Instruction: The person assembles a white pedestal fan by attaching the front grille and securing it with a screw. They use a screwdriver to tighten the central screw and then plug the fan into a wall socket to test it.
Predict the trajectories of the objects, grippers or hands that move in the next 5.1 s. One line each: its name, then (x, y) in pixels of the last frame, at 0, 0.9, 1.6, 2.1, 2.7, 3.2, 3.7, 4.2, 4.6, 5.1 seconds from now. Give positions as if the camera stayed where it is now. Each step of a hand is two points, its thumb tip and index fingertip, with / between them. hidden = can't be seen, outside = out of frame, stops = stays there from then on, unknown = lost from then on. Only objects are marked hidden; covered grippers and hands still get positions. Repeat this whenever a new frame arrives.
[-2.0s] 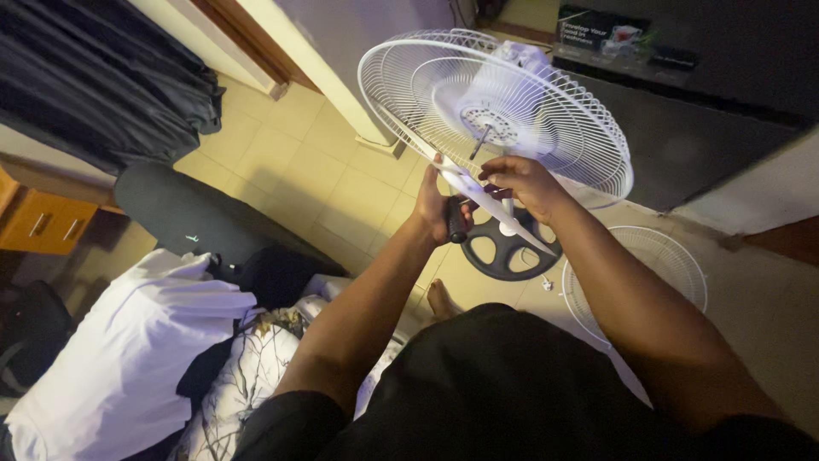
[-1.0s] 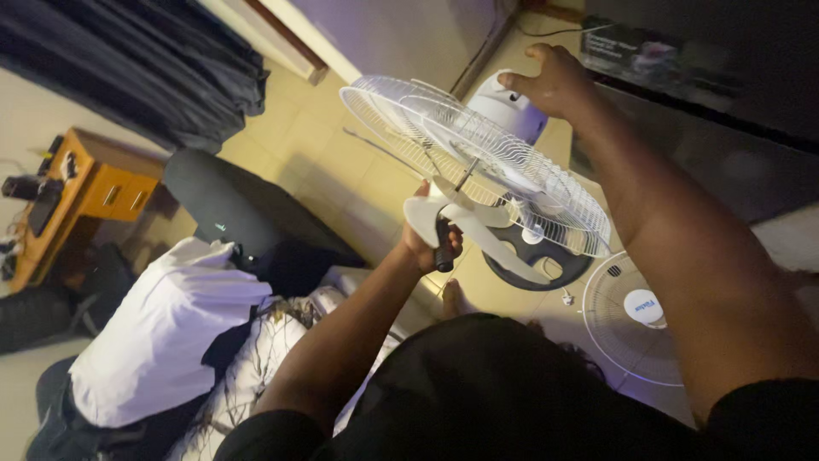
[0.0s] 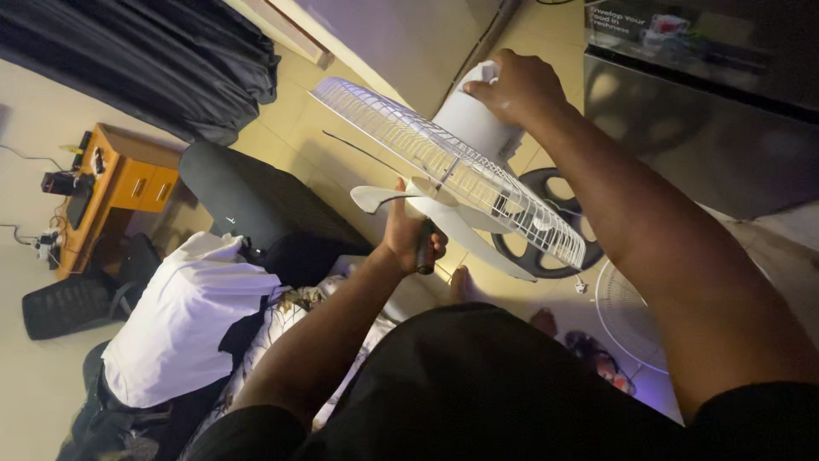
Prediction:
white fan blade: (429, 201) (426, 206) (422, 208) (426, 209) (429, 192) (428, 189) (520, 169) stops
black-handled screwdriver: (425, 243) (424, 244) (424, 241) (422, 238) (423, 227) (421, 221) (425, 233) (549, 267) (640, 297) (664, 284)
left hand: (395, 180)/(446, 211) (418, 200)/(428, 210) (434, 222)/(421, 194) (437, 230)/(408, 197) (454, 212)/(418, 188) (457, 207)/(419, 181) (438, 214)/(415, 199) (554, 277)/(557, 284) (649, 305)/(649, 317) (618, 272)/(618, 266)
right hand: (466, 92)/(495, 71) (463, 92)/(495, 76) (464, 94)/(493, 77) (465, 93)/(497, 71) (463, 102)/(494, 82) (461, 103)/(491, 90) (484, 77)/(517, 41) (712, 247)/(716, 244) (642, 319)/(648, 307) (647, 286)/(655, 272)

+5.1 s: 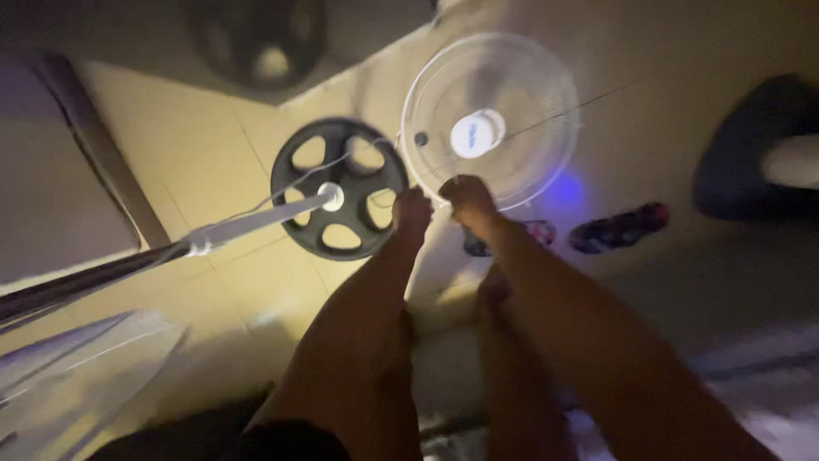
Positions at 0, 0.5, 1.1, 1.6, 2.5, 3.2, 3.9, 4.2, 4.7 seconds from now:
black-handled screwdriver: (458, 195) (455, 184) (450, 178) (445, 281) outside outside hidden hidden hidden
black blade cap nut: (421, 138) (421, 138) (412, 160) (416, 290) outside outside outside outside outside
left hand: (429, 211)/(424, 206) (427, 158)/(431, 168) (416, 159)/(411, 155) (412, 309)/(415, 296) outside outside unknown
right hand: (451, 211)/(441, 194) (443, 182)/(446, 166) (432, 174)/(434, 167) (405, 306)/(400, 284) outside outside outside outside outside

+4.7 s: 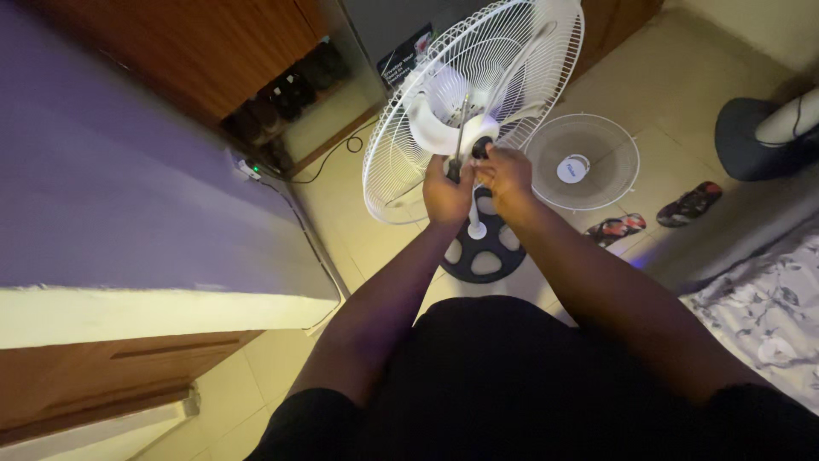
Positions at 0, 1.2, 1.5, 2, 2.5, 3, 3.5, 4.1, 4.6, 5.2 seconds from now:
left hand: (471, 161)/(453, 150) (467, 158)/(458, 162) (468, 157)/(457, 163) (471, 158)/(460, 167) stops
right hand: (491, 147)/(491, 150) (476, 158)/(492, 147) (487, 154)/(492, 148) (487, 155)/(496, 150) (485, 154)/(497, 146) (504, 144)/(484, 169) (484, 157)/(500, 144) stops

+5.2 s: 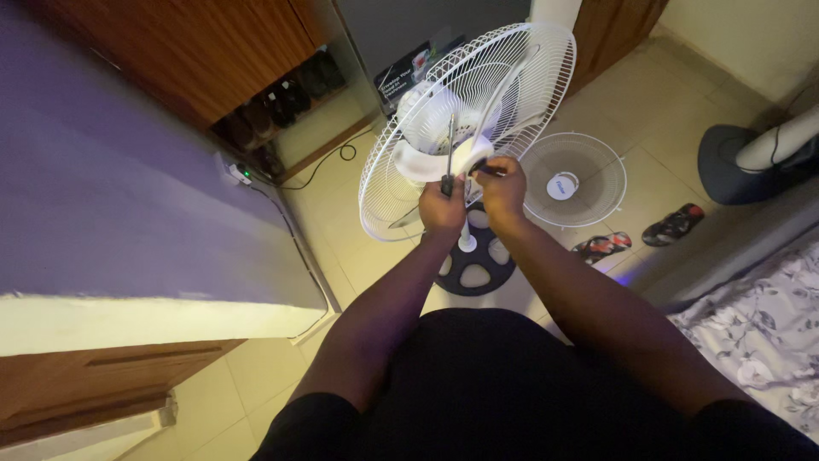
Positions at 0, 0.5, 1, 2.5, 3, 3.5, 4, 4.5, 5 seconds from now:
right hand: (477, 172)/(490, 161) (480, 168)/(489, 161) (480, 174)/(489, 168) (487, 169)/(499, 166) (487, 169)/(498, 166) (486, 170)/(495, 167) (488, 162)/(488, 164) (495, 153)/(494, 156) (490, 155)/(489, 164)

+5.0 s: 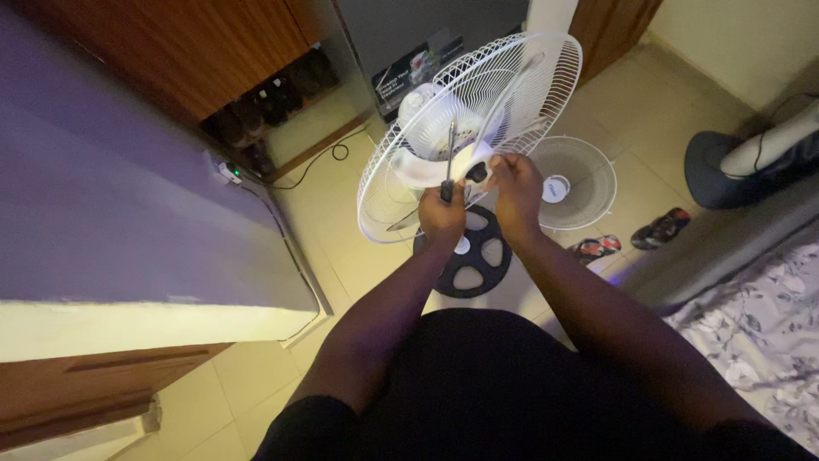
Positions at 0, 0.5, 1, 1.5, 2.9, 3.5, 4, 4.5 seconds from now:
right hand: (493, 157)/(492, 166) (495, 157)/(491, 168) (485, 162)/(477, 180) (475, 168)/(476, 179) (483, 165)/(483, 187) (481, 164)/(471, 190) (478, 171)/(483, 190) (474, 176)/(492, 185)

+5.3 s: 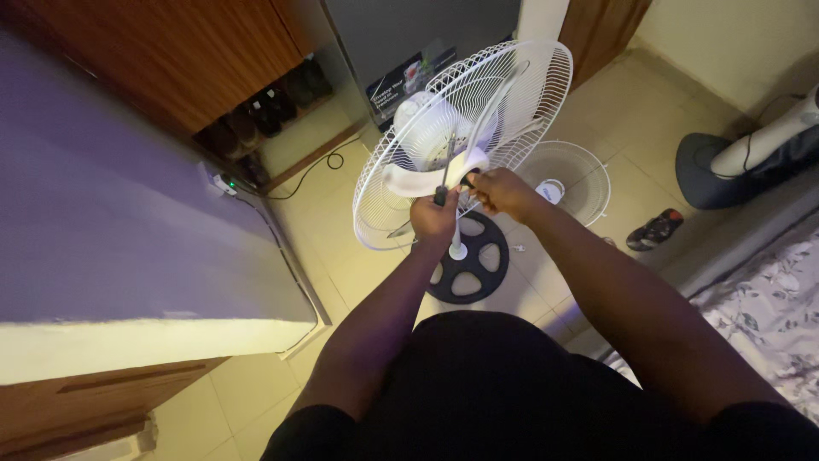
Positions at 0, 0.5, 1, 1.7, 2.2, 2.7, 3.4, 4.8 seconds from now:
white fan blade: (467, 166) (469, 167) (470, 172) (474, 171) (469, 167) (492, 172) (492, 172) hidden
black-handled screwdriver: (443, 182) (445, 182) (460, 262) (469, 271) (460, 274) (501, 257) (581, 206) (512, 180)
black blade cap nut: (471, 178) (473, 177) (475, 181) (478, 178) (474, 177) (497, 183) (497, 183) hidden
left hand: (458, 189)/(450, 201) (462, 189)/(452, 204) (466, 265)/(461, 253) (472, 278)/(468, 265) (466, 282)/(460, 272) (502, 269)/(496, 264) (585, 215)/(583, 210) (521, 183)/(516, 188)
right hand: (470, 174)/(472, 195) (470, 180)/(483, 187) (490, 190)/(492, 167) (492, 177)/(498, 163) (480, 175)/(482, 170) (526, 174)/(518, 170) (621, 197)/(622, 198) (547, 168)/(560, 140)

